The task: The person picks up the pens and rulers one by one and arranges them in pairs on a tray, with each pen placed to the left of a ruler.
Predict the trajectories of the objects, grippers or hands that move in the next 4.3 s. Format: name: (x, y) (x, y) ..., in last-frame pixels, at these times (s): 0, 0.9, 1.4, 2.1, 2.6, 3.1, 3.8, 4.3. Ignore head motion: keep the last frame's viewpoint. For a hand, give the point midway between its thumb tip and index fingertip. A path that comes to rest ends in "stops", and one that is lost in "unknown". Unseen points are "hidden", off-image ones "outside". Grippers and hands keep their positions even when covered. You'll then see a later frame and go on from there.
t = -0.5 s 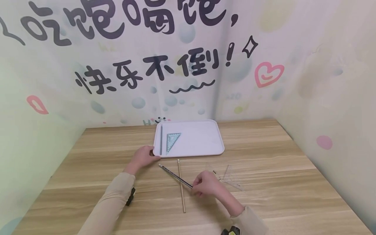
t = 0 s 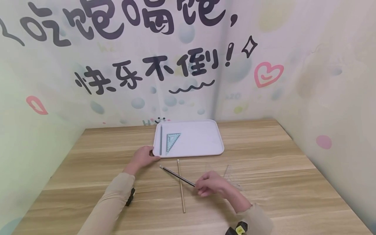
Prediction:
black pencil: (178, 177) (187, 159) (192, 144) (191, 141) (191, 139) (190, 138) (187, 138) (186, 137)
right hand: (195, 187) (199, 172) (200, 160) (197, 153) (195, 150) (193, 146) (190, 144) (189, 145)

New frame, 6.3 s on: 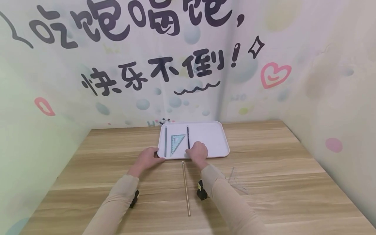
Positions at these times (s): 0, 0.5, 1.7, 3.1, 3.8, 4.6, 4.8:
right hand: (190, 151) (189, 151) (189, 151) (185, 149) (197, 153) (217, 158) (218, 161)

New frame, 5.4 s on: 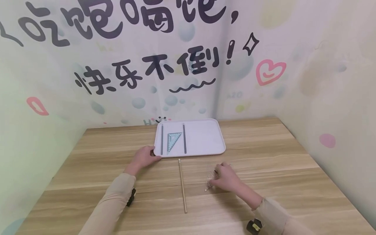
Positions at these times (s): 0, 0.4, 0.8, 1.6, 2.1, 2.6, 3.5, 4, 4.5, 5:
small clear triangle ruler: (209, 183) (209, 183) (209, 181) (209, 179) (209, 179) (209, 177) (210, 180) (209, 179) (209, 176) (207, 167)
right hand: (211, 179) (209, 183) (209, 184) (210, 182) (210, 180) (214, 177) (214, 172) (211, 170) (210, 167) (210, 157)

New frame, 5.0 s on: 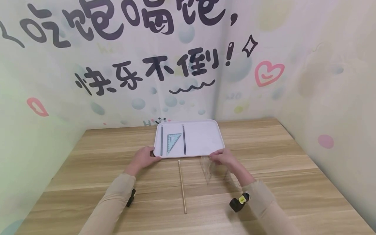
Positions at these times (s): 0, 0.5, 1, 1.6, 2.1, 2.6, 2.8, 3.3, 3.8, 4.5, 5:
small clear triangle ruler: (207, 167) (204, 151) (202, 145) (200, 143) (198, 141) (197, 140) (196, 139) (194, 139) stops
right hand: (209, 157) (208, 144) (206, 139) (204, 137) (202, 135) (200, 134) (199, 134) (198, 134) (196, 133) stops

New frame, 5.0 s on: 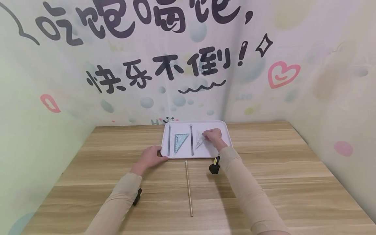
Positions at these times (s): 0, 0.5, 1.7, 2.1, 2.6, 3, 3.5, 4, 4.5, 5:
right hand: (203, 134) (205, 132) (202, 126) (197, 133) (192, 143) (189, 152) (188, 163) (189, 179) (190, 188) (190, 193)

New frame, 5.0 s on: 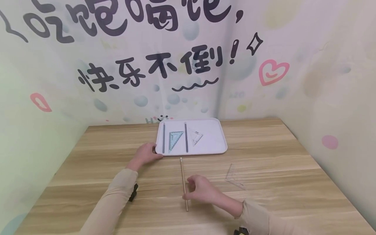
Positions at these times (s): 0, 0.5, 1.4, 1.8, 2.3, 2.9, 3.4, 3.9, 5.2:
tan wooden pencil: (184, 184) (184, 184) (184, 184) (184, 184) (185, 184) (186, 182) (178, 187) (181, 184) (188, 173)
right hand: (185, 189) (185, 192) (187, 203) (188, 205) (189, 206) (196, 203) (197, 202) (198, 200) (201, 191)

